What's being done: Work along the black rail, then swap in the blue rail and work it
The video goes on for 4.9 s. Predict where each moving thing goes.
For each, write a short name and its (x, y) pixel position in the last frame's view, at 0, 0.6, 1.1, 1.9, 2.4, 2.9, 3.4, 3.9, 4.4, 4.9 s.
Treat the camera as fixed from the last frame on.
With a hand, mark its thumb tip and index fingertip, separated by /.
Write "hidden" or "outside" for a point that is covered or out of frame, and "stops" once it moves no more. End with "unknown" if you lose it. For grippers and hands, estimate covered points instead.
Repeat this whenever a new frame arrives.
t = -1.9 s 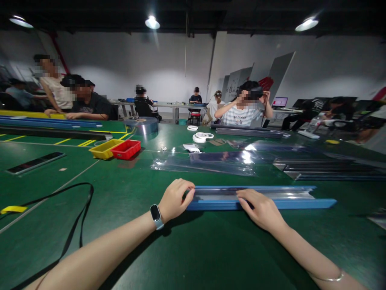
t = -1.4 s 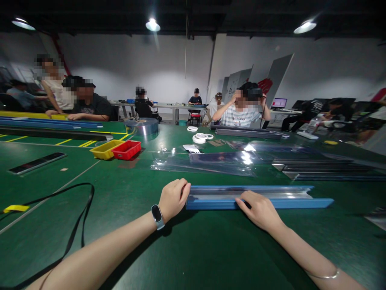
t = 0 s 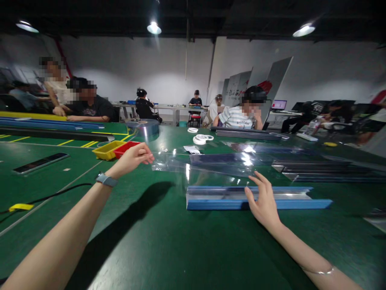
clear plastic film strip: (208, 163) (213, 165) (225, 170) (249, 192) (250, 192) (249, 189) (250, 192) stops
left hand: (154, 157)/(152, 157) (158, 160)/(156, 158) (167, 169)/(167, 167) (193, 188)/(190, 185) (191, 190)/(186, 180) (191, 191)/(186, 182) (190, 192)/(186, 182) (190, 194)/(187, 183) stops
right hand: (249, 190)/(250, 177) (244, 196)/(244, 181) (242, 198)/(238, 183) (244, 202)/(234, 192) (243, 203)/(234, 196) (242, 204)/(234, 196) (241, 204)/(234, 198) stops

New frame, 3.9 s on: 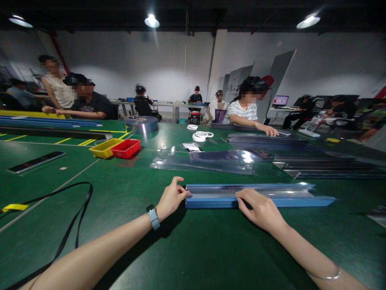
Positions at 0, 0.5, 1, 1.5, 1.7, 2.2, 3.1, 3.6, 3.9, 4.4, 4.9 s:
left hand: (189, 192)/(185, 181) (189, 193)/(187, 182) (189, 195)/(188, 182) (189, 195)/(188, 183) (189, 195)/(188, 184) (199, 200)/(199, 199) (201, 205)/(198, 203) (200, 205)/(197, 202) (201, 205)/(199, 200) (200, 204)/(200, 196) (201, 204)/(201, 196)

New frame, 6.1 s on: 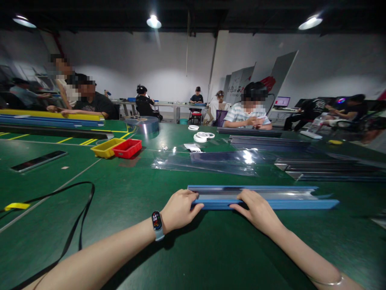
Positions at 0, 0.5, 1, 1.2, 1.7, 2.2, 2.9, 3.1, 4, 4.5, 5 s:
left hand: (203, 205)/(202, 199) (203, 205)/(202, 199) (203, 205)/(202, 198) (203, 205)/(202, 198) (203, 205)/(202, 198) (203, 207)/(201, 199) (202, 206)/(197, 191) (202, 206)/(197, 192) (203, 206)/(199, 194) (202, 205)/(198, 192) (201, 200)/(195, 189)

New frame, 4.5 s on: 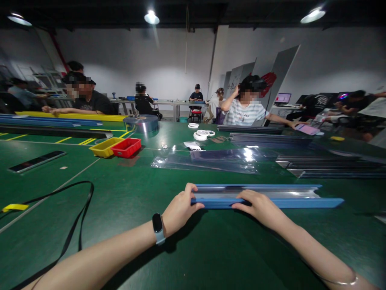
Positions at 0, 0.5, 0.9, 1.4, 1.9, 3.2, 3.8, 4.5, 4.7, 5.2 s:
left hand: (203, 205)/(198, 191) (202, 200)/(195, 188) (177, 183)/(179, 178) (203, 203)/(200, 198) (202, 199)/(197, 203) (204, 201)/(198, 201) stops
right hand: (236, 206)/(236, 202) (236, 206)/(238, 204) (245, 198)/(237, 194) (204, 203)/(204, 201) (206, 195)/(207, 201) stops

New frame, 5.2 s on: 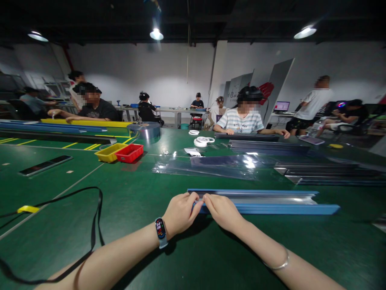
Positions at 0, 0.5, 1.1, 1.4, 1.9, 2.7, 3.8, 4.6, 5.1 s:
blue metal channel rail: (256, 202) (256, 202) (255, 202) (256, 203) (254, 202) (249, 201) (246, 203) stops
clear plastic film strip: (254, 199) (255, 199) (253, 199) (254, 200) (252, 199) (248, 199) (244, 201) stops

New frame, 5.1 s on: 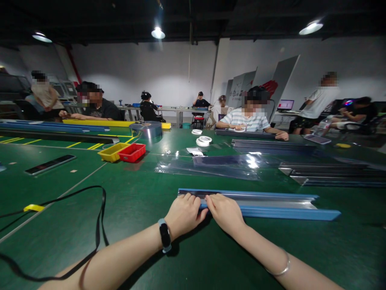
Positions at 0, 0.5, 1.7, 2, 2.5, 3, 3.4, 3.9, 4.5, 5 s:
left hand: (206, 210)/(199, 207) (207, 211)/(199, 207) (206, 210)/(199, 207) (207, 211)/(198, 207) (206, 210)/(199, 207) (206, 211)/(199, 207) (206, 210)/(202, 206) (206, 210)/(202, 205) (208, 212)/(205, 204) (208, 211)/(206, 203)

